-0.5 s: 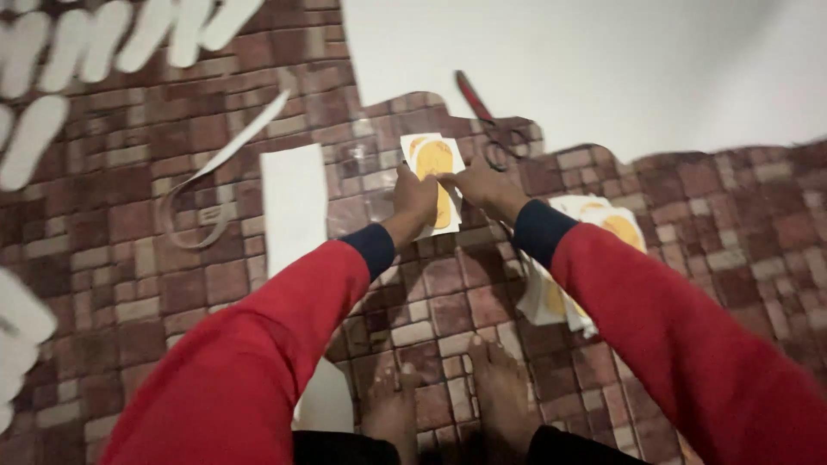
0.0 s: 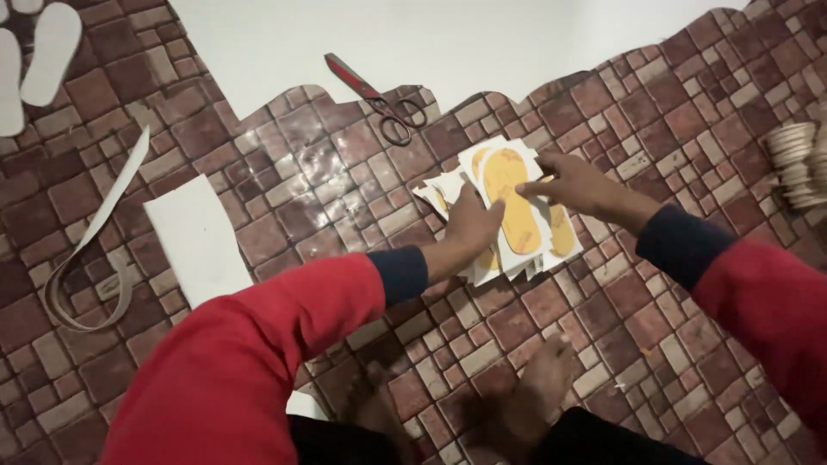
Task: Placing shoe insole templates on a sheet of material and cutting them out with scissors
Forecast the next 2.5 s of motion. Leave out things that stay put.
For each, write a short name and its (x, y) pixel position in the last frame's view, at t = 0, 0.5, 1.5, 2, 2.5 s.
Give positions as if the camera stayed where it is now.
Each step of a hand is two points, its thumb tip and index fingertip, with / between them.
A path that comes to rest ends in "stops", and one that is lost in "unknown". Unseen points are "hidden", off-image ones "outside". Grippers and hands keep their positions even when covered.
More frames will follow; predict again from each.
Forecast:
small stack of yellow insole templates: (509, 200) (490, 216) (513, 214) (505, 211) (513, 212)
large pile of yellow insole templates: (504, 230) (527, 226) (558, 211) (544, 207) (559, 208)
left hand: (505, 200)/(479, 189) (474, 198)/(437, 202) (555, 179)/(481, 191) (521, 183)/(452, 191) (559, 167)/(517, 201)
right hand: (516, 191)/(525, 170) (517, 180)/(544, 158) (522, 201)/(526, 204) stops

